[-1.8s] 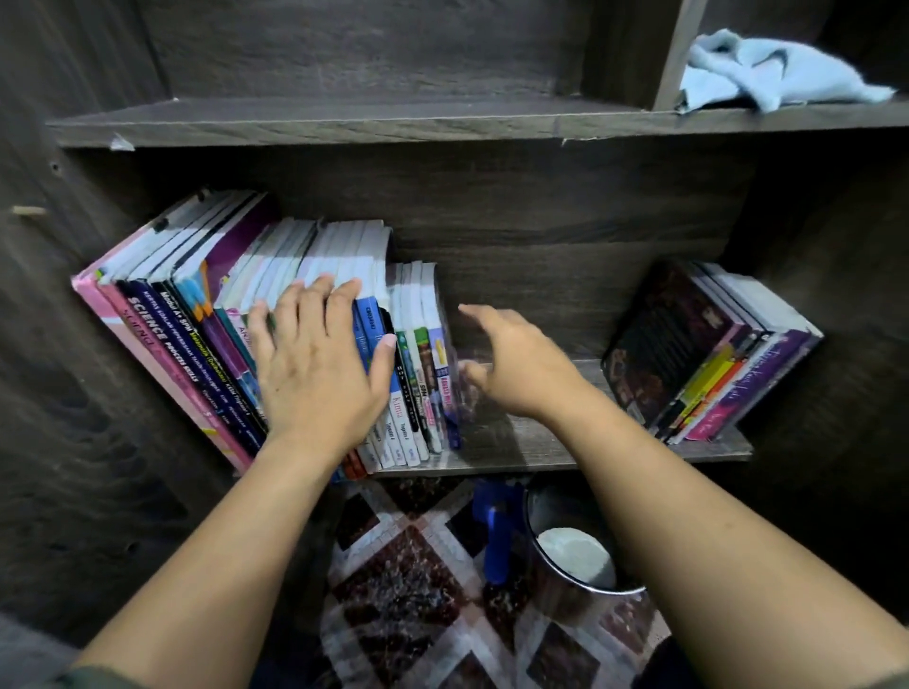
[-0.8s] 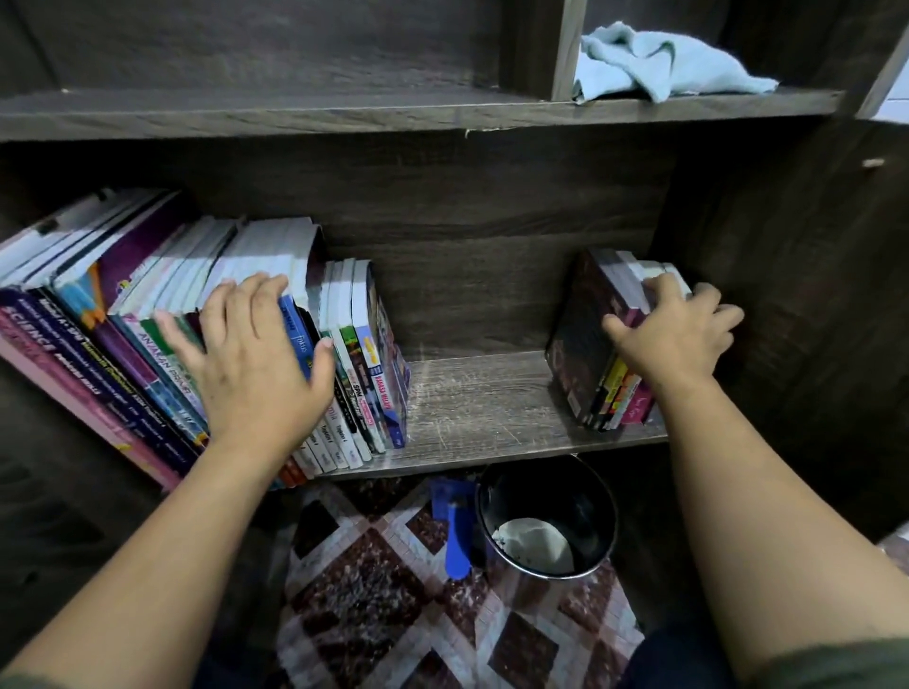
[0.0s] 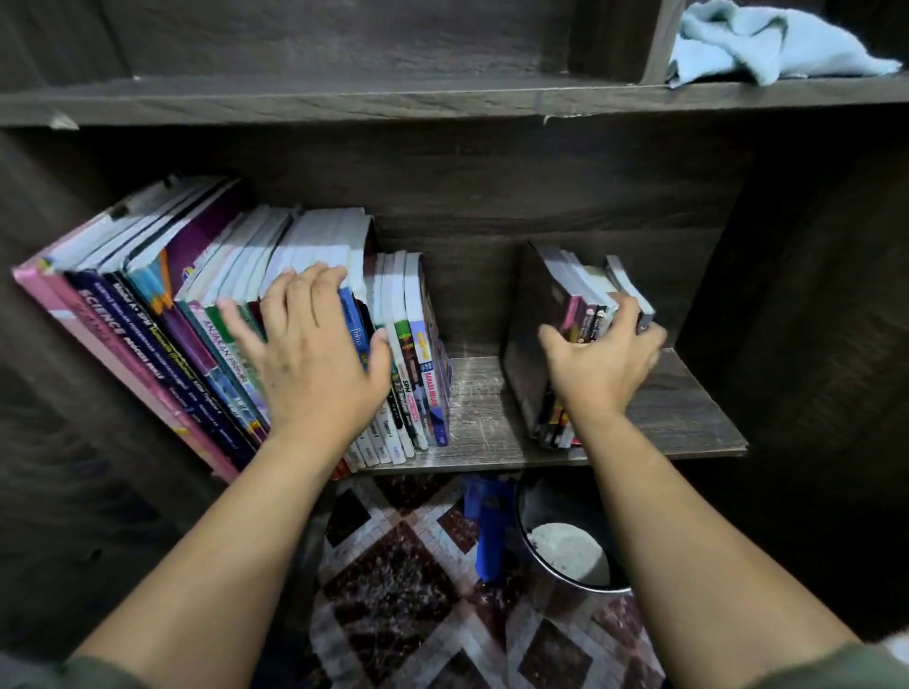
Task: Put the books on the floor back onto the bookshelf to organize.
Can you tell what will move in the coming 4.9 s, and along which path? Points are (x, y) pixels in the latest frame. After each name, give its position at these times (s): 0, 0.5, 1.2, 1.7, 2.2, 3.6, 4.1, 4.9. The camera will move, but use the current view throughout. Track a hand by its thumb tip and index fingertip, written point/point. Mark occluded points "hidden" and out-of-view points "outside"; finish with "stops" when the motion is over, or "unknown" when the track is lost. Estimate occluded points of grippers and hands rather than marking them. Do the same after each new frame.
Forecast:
small bunch of paperback books: (571, 330) (472, 323) (474, 343) (476, 338) (493, 370) stops
blue metal bookend: (490, 520) (490, 520) (490, 520) (490, 520) (490, 520) (490, 520) (465, 524) (442, 576)
left hand: (378, 329)/(331, 275) (366, 350)/(327, 272) (368, 348)/(324, 272) (367, 354)/(323, 273) (415, 375)/(385, 313) (403, 523)/(401, 469) (399, 515)/(391, 460) (390, 526)/(387, 465)
right hand: (548, 325)/(609, 297) (434, 330)/(484, 298) (430, 402)/(502, 337) (430, 418)/(502, 337) (453, 536)/(464, 515) (479, 538)/(472, 491) (483, 514)/(483, 476) (469, 538)/(465, 521)

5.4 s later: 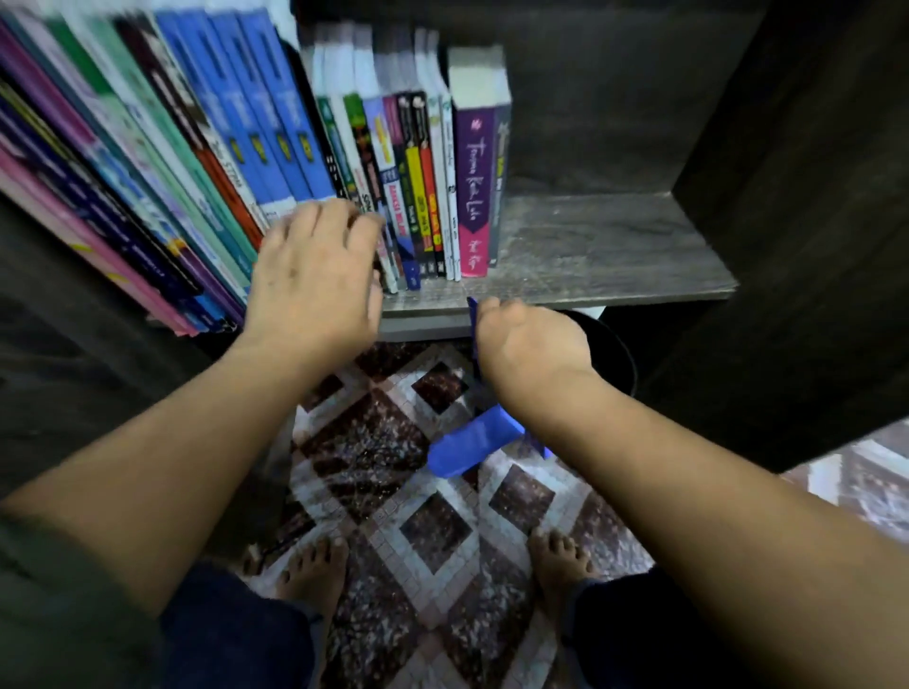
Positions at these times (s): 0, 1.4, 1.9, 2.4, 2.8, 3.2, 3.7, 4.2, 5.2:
small bunch of paperback books: (452, 168) (452, 168) (472, 170) (475, 171) (463, 169) (448, 143) stops
blue metal bookend: (486, 419) (613, 183) (593, 177) (573, 166) (518, 130) (503, 134) (514, 170) (509, 174) (510, 197)
left hand: (368, 274)/(365, 210) (520, 99)/(417, 78) (517, 114)/(446, 61) (529, 91)/(448, 26) (505, 81)/(433, 60) (402, 164)/(435, 96) (392, 221)/(326, 87) (401, 228)/(268, 95) (419, 238)/(279, 106)
right hand: (502, 325)/(493, 308) (621, 194)/(622, 179) (607, 182)/(613, 171) (575, 182)/(584, 168) (504, 163)/(507, 161) (507, 177)/(504, 156) (510, 214)/(505, 173) (492, 212)/(498, 168) (484, 254)/(513, 158)

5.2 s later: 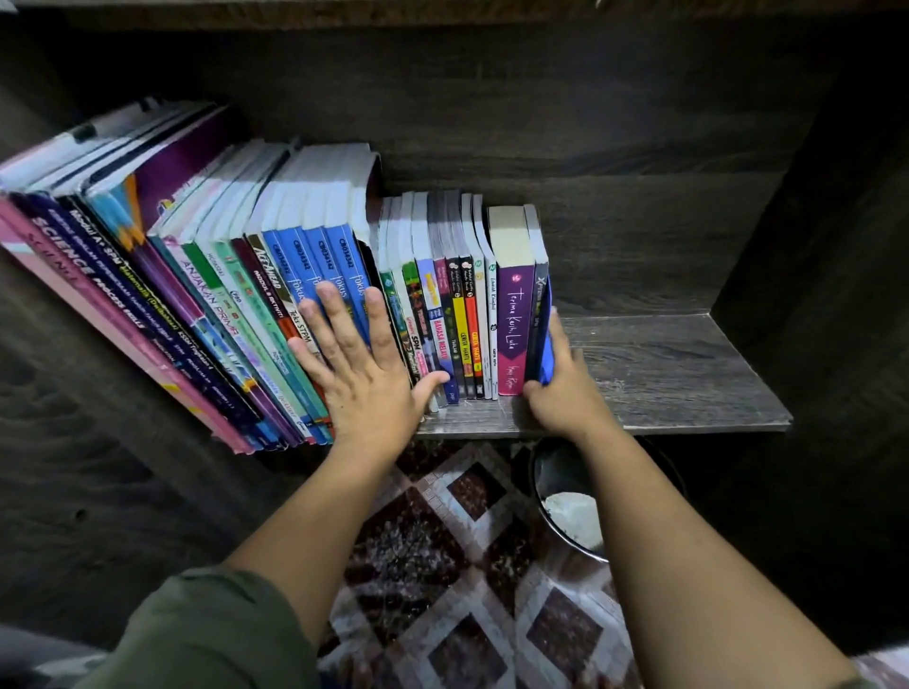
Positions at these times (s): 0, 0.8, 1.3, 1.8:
left hand: (461, 373)/(348, 280) (446, 383)/(355, 284) (431, 389)/(301, 279) (391, 376)/(266, 280)
right hand: (522, 382)/(550, 298) (530, 382)/(550, 341) (478, 345)/(452, 246) (426, 366)/(412, 246)

